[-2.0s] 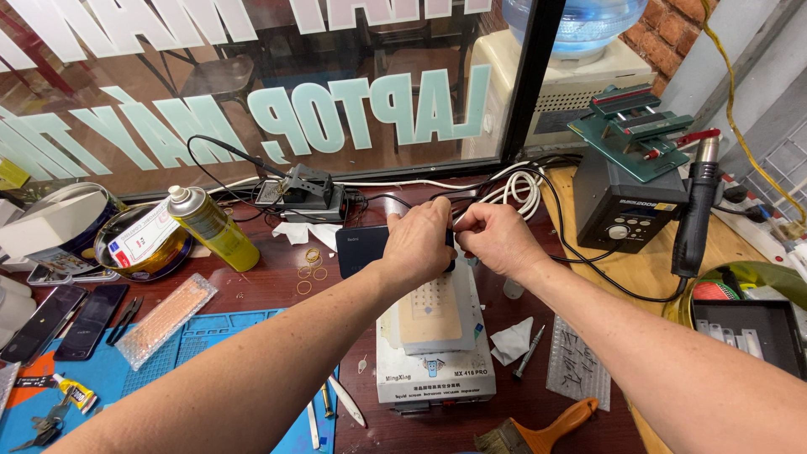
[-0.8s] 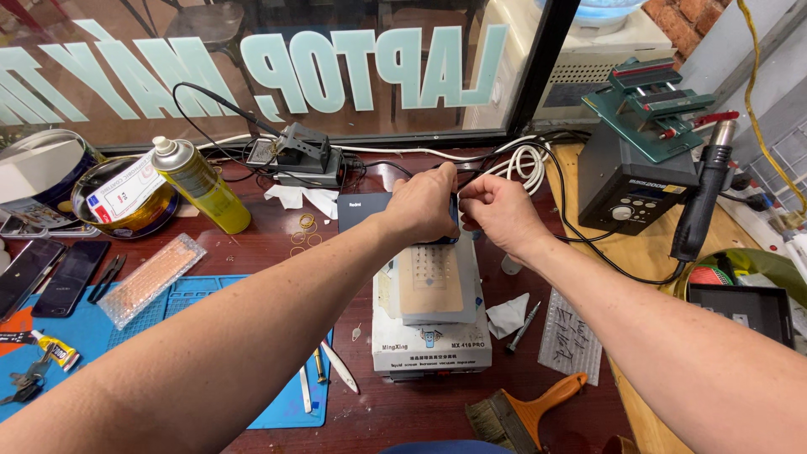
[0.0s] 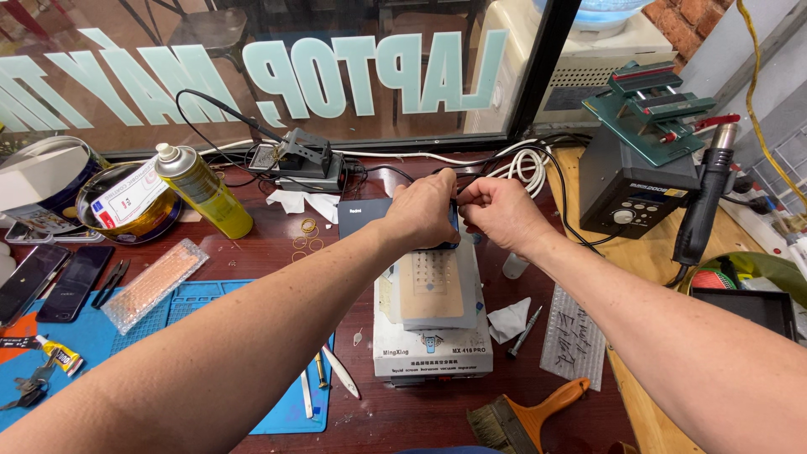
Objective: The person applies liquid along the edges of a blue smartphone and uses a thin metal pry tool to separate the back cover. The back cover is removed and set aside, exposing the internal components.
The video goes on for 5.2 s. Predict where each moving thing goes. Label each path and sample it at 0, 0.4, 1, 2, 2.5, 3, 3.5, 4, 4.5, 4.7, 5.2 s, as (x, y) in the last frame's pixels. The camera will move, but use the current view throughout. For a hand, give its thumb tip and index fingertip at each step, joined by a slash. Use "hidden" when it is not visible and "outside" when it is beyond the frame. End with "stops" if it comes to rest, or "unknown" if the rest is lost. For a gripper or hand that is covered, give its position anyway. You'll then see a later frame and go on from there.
small clear squeeze bottle: (514, 265) (514, 265) (514, 265) (504, 196) (493, 188) (485, 184) (526, 180) (535, 255) (492, 271) stops
right hand: (462, 210)/(457, 205) (461, 209)/(457, 207) (553, 253)/(546, 232) (495, 207)/(497, 189) (487, 205)/(486, 179) (485, 202)/(479, 176) (523, 177)/(521, 161) (526, 265)/(544, 245) (497, 184)/(489, 192) (490, 182)/(482, 192) (478, 189)/(474, 188)

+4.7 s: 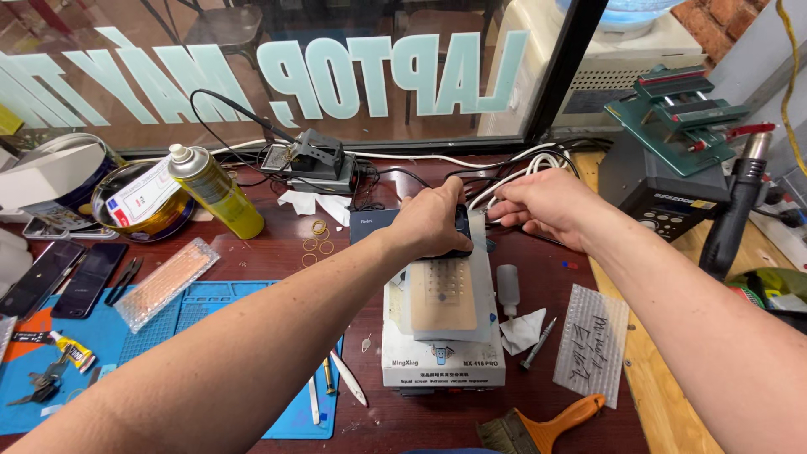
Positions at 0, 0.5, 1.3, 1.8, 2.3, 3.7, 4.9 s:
right hand: (503, 190)/(494, 199) (490, 197)/(486, 196) (471, 214)/(465, 209) (470, 217)/(464, 213) (470, 221)/(464, 216) (477, 204)/(474, 204) (468, 227)/(465, 224)

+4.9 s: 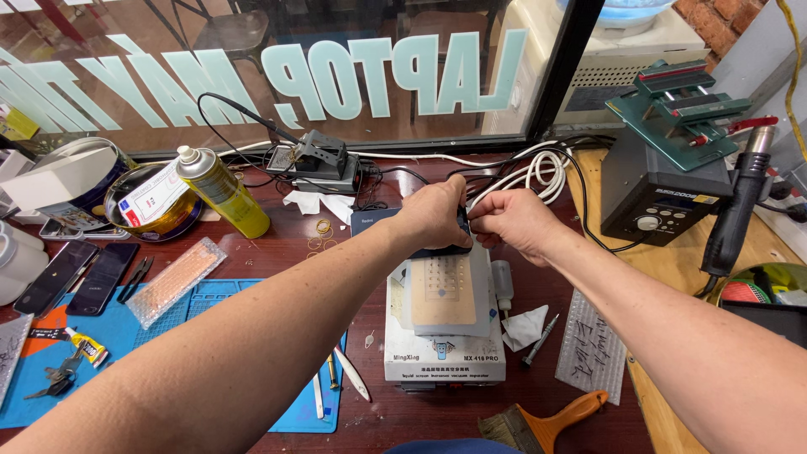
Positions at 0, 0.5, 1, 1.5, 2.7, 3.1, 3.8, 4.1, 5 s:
left hand: (467, 249)/(457, 204) (467, 248)/(456, 204) (467, 249)/(456, 204) (467, 249)/(454, 205) (462, 262)/(465, 206) stops
right hand: (472, 224)/(469, 221) (472, 223)/(469, 219) (473, 230)/(469, 228) (473, 234)/(470, 231) (474, 229)/(471, 225) (472, 231)/(471, 230) (473, 236)/(473, 234) stops

